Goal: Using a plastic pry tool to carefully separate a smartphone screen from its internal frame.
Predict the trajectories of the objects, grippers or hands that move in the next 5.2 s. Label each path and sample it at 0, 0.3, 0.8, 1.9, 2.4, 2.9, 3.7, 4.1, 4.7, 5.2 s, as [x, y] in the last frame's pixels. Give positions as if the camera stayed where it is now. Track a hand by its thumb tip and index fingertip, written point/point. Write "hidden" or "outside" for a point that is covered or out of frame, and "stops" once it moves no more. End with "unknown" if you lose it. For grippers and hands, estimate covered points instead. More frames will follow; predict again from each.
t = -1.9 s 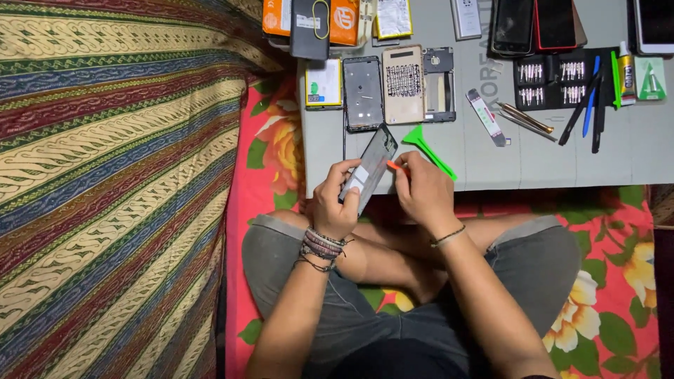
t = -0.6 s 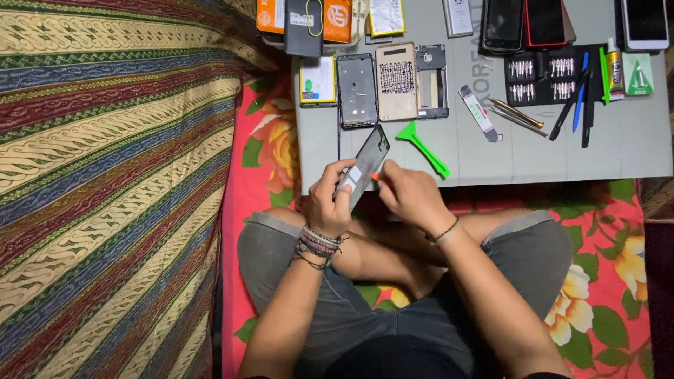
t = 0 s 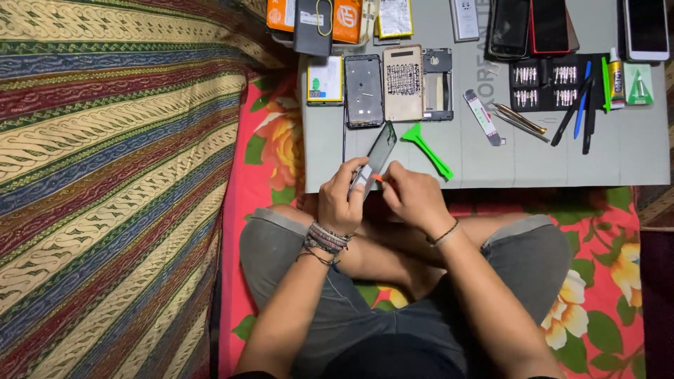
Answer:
smartphone screen assembly: [372, 162] [371, 160] [364, 154] [406, 179] [398, 174] [362, 178] [382, 187] [387, 196] [376, 191] [357, 177]
orange plastic pry tool: [380, 179] [365, 208] [379, 218] [453, 194] [443, 200] [393, 224] [408, 201] [422, 168] [395, 181] [417, 214]
left hand: [356, 184]/[367, 162] [354, 184]/[364, 160] [341, 176]/[342, 150] [361, 172]/[355, 150] [381, 183]/[364, 153] [354, 188]/[380, 162] [375, 175]/[391, 196] [386, 181]/[390, 211] [368, 180]/[378, 207] [338, 166]/[377, 178]
right hand: [387, 189]/[392, 181] [372, 219]/[380, 212] [374, 219]/[372, 211] [446, 188]/[441, 204] [435, 196]/[435, 214] [392, 226]/[376, 246] [403, 201]/[406, 206] [424, 168]/[426, 172] [401, 180]/[405, 185] [421, 214]/[415, 219]

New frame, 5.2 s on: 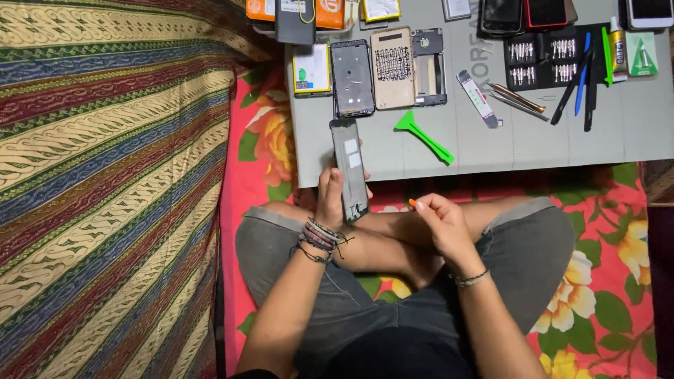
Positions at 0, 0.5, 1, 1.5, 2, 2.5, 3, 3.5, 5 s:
smartphone screen assembly: [350, 171] [355, 173] [363, 177] [367, 186] [364, 176] [374, 181] [374, 179] [371, 178] [369, 180]
orange plastic pry tool: [415, 204] [389, 211] [394, 208] [386, 205] [415, 183] [398, 173] [473, 134] [448, 116] [458, 123]
green wide-head plastic scraper: [424, 137] [424, 137] [424, 137] [424, 137] [424, 137] [424, 137] [424, 137] [424, 137] [431, 156]
left hand: [329, 160]/[371, 170] [339, 168]/[360, 152] [355, 173]/[374, 168] [367, 182]/[377, 182] [353, 169]/[372, 154] [376, 175]/[381, 184] [378, 172]/[380, 181] [372, 172]/[377, 176] [392, 204]/[361, 154]
right hand: [419, 204]/[413, 210] [381, 212]/[377, 206] [389, 210]/[385, 205] [384, 209]/[381, 207] [407, 179]/[411, 165] [399, 180]/[395, 169] [469, 151]/[467, 140] [450, 146]/[463, 109] [428, 168]/[433, 153]

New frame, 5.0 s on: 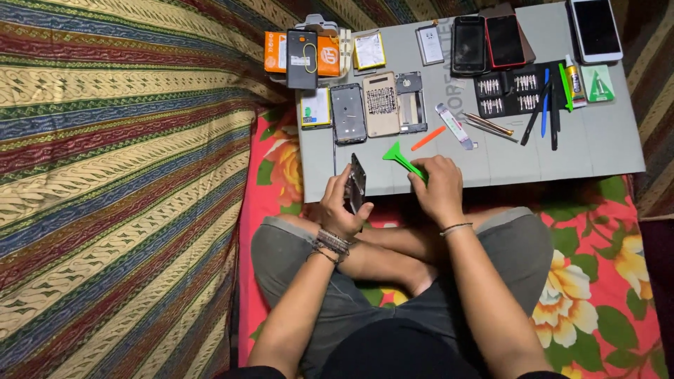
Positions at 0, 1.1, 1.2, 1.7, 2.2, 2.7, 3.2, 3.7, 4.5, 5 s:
smartphone screen assembly: [356, 185] [343, 219] [348, 221] [360, 229] [348, 230] [339, 221] [344, 222] [356, 228] [360, 237] [356, 230]
green wide-head plastic scraper: [410, 166] [390, 224] [383, 229] [389, 223] [384, 216] [388, 207] [394, 197] [389, 207] [387, 211] [387, 218]
left hand: [375, 203]/[350, 165] [331, 210]/[346, 197] [335, 213]/[349, 201] [352, 224]/[367, 210] [340, 222]/[351, 215] [330, 208]/[346, 217] [327, 203]/[353, 218] [339, 205]/[365, 226] [354, 221]/[362, 236] [339, 212]/[362, 228]
right hand: [410, 178]/[413, 165] [404, 229]/[395, 227] [394, 236]/[389, 231] [396, 231]/[390, 227] [392, 223]/[386, 226] [397, 215]/[391, 219] [403, 206]/[400, 212] [396, 213]/[396, 224] [392, 217]/[395, 231] [389, 227]/[394, 239]

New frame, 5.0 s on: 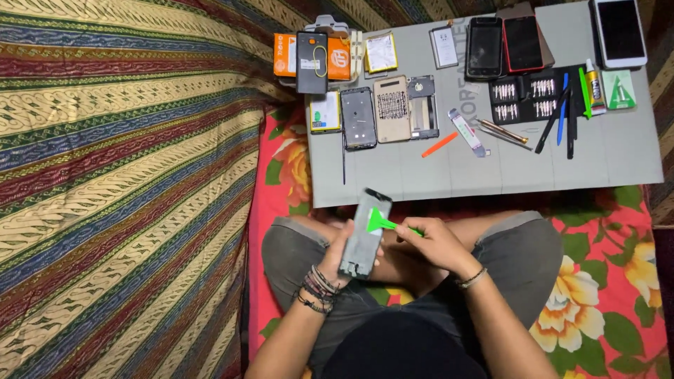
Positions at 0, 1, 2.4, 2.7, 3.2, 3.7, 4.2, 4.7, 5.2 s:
smartphone screen assembly: [365, 234] [378, 222] [349, 208] [347, 212] [368, 238] [364, 213] [364, 206] [376, 185] [379, 177]
green wide-head plastic scraper: [397, 226] [396, 222] [414, 210] [419, 210] [413, 208] [436, 194] [453, 188] [468, 187] [473, 178]
left hand: [349, 216]/[371, 232] [354, 201]/[387, 213] [327, 195]/[354, 194] [355, 227]/[338, 190] [387, 259]/[362, 210] [354, 229]/[359, 223] [364, 231]/[365, 222] [370, 207]/[360, 205] [366, 205]/[346, 161]
right hand: [399, 232]/[404, 245] [408, 227]/[400, 222] [425, 221]/[421, 210] [424, 231]/[422, 227] [402, 230]/[405, 210] [424, 217]/[430, 192] [438, 210]/[456, 182] [455, 206]/[471, 183] [461, 196]/[472, 176]

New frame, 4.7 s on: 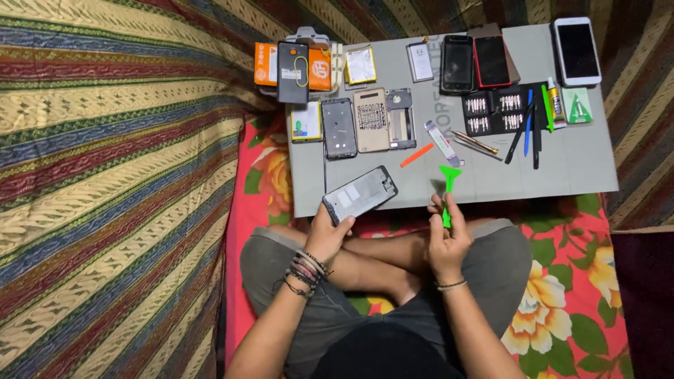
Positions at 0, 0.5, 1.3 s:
smartphone screen assembly: [359, 195] [362, 187] [368, 184]
green wide-head plastic scraper: [448, 196] [452, 188] [428, 164]
left hand: [354, 217]/[343, 215] [350, 215]/[329, 171] [324, 187]/[324, 178]
right hand: [436, 215]/[450, 193] [441, 205]/[451, 185] [423, 179]/[423, 159]

